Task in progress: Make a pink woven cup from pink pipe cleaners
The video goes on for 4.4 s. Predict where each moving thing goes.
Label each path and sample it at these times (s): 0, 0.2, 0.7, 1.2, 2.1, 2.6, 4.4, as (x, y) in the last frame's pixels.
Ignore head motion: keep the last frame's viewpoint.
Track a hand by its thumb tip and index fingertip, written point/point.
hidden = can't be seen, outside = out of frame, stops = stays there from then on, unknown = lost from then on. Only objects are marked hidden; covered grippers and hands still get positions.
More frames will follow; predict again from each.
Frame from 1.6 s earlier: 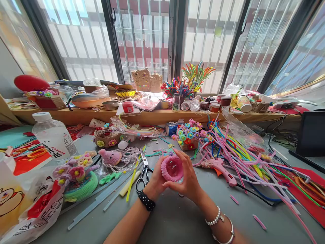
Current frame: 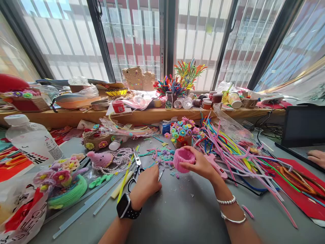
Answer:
pink woven pipe cleaner cup: (183, 160) (179, 185) (181, 156) (173, 181) stops
large clear plastic bag of craft supplies: (236, 131) (236, 131) (236, 131) (236, 131) (236, 131) (233, 129) (226, 126)
left hand: (155, 181)/(158, 176) (155, 181)/(158, 175) (156, 178)/(157, 180) (148, 160)/(148, 160) (170, 170)/(165, 174) (168, 170)/(164, 174) (168, 171)/(165, 175)
right hand: (181, 165)/(181, 151) (180, 191)/(171, 172) (179, 159)/(182, 146) (172, 187)/(168, 168) (201, 135)/(198, 136) (223, 125)/(225, 119) (220, 118)/(222, 114)

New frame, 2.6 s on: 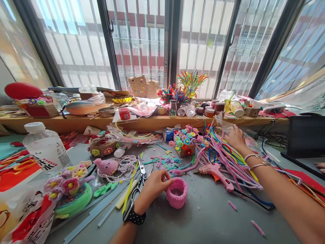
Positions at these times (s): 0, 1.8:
large clear plastic bag of craft supplies: (238, 138) (230, 135)
right hand: (227, 134)/(229, 128) (225, 126)/(226, 123)

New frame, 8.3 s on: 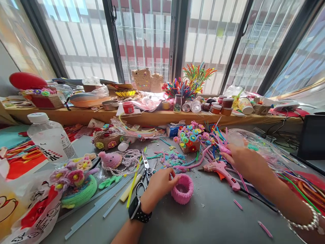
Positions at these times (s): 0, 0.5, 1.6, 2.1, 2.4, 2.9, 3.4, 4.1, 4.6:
pink woven pipe cleaner cup: (182, 188) (185, 188) (191, 191) stops
small pink packet in clear wrapper: (224, 148) (196, 158) (186, 171) (187, 170) (184, 168) (187, 166) (184, 165) (185, 165) (187, 166)
left hand: (181, 176)/(176, 181) (187, 195)/(185, 168) (185, 168)/(179, 176) (190, 174)/(188, 163) (186, 168)/(186, 163) (185, 166)/(188, 164) (185, 168)/(186, 163) (187, 170)/(185, 162) (190, 173)/(188, 166)
right hand: (225, 153)/(227, 156) (194, 160)/(190, 158) (187, 173)/(187, 177) (196, 163)/(196, 177) (192, 169)/(189, 172) (187, 173)/(187, 171) (190, 173)/(188, 168) (194, 172)/(186, 168) (194, 172)/(190, 175)

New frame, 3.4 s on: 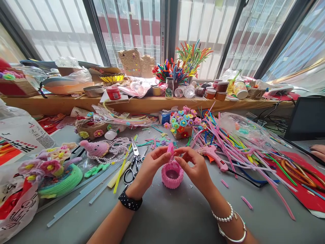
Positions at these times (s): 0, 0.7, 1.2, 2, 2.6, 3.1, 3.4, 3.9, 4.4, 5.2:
small pink packet in clear wrapper: (171, 150) (172, 151) (174, 151) (174, 153) (175, 154) (174, 148) (174, 150) (174, 148) (173, 148) (157, 138)
left hand: (171, 154)/(174, 149) (173, 156)/(172, 148) (176, 159)/(175, 152) (175, 158)/(175, 154) (174, 159)/(176, 152) (172, 159)/(178, 147) (170, 161)/(178, 151) (170, 159)/(175, 151) (172, 157)/(175, 149) (157, 148)/(161, 140)
right hand: (176, 158)/(174, 154) (180, 157)/(173, 154) (181, 157)/(177, 160) (180, 156)/(177, 159) (182, 154)/(180, 157) (178, 157)/(172, 154) (177, 159)/(171, 159) (176, 155)/(172, 148) (177, 153)/(170, 150) (158, 143)/(159, 148)

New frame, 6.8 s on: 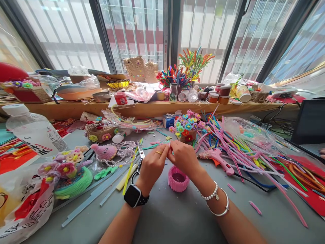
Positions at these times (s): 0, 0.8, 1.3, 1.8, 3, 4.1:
small pink packet in clear wrapper: (169, 145) (166, 148) (167, 151) (168, 145) (161, 148) (166, 148)
left hand: (164, 152)/(171, 146) (165, 146)/(165, 144) (162, 146)/(164, 147) (157, 140)/(164, 142) (160, 145)/(159, 144) (162, 145)/(163, 142)
right hand: (168, 147)/(170, 151) (170, 148)/(169, 154) (171, 145)/(173, 156) (177, 140)/(178, 149) (159, 158)/(167, 135) (169, 145)/(171, 153)

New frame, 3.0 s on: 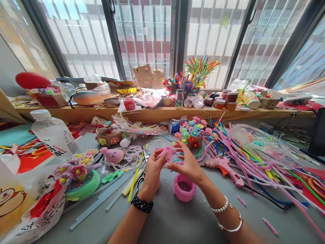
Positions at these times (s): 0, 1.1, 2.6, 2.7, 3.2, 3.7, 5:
small pink packet in clear wrapper: (168, 154) (172, 154) (172, 158) (172, 158) (171, 158) (171, 158) (177, 158)
left hand: (167, 151)/(166, 149) (169, 151)/(170, 148) (176, 159)/(175, 152) (176, 159)/(175, 152) (176, 159)/(174, 153) (176, 158)/(172, 153) (175, 162)/(178, 156)
right hand: (166, 164)/(174, 141) (176, 151)/(178, 160) (177, 151)/(177, 160) (178, 151)/(178, 161) (177, 151)/(178, 158) (176, 151)/(178, 160) (178, 152)/(180, 159)

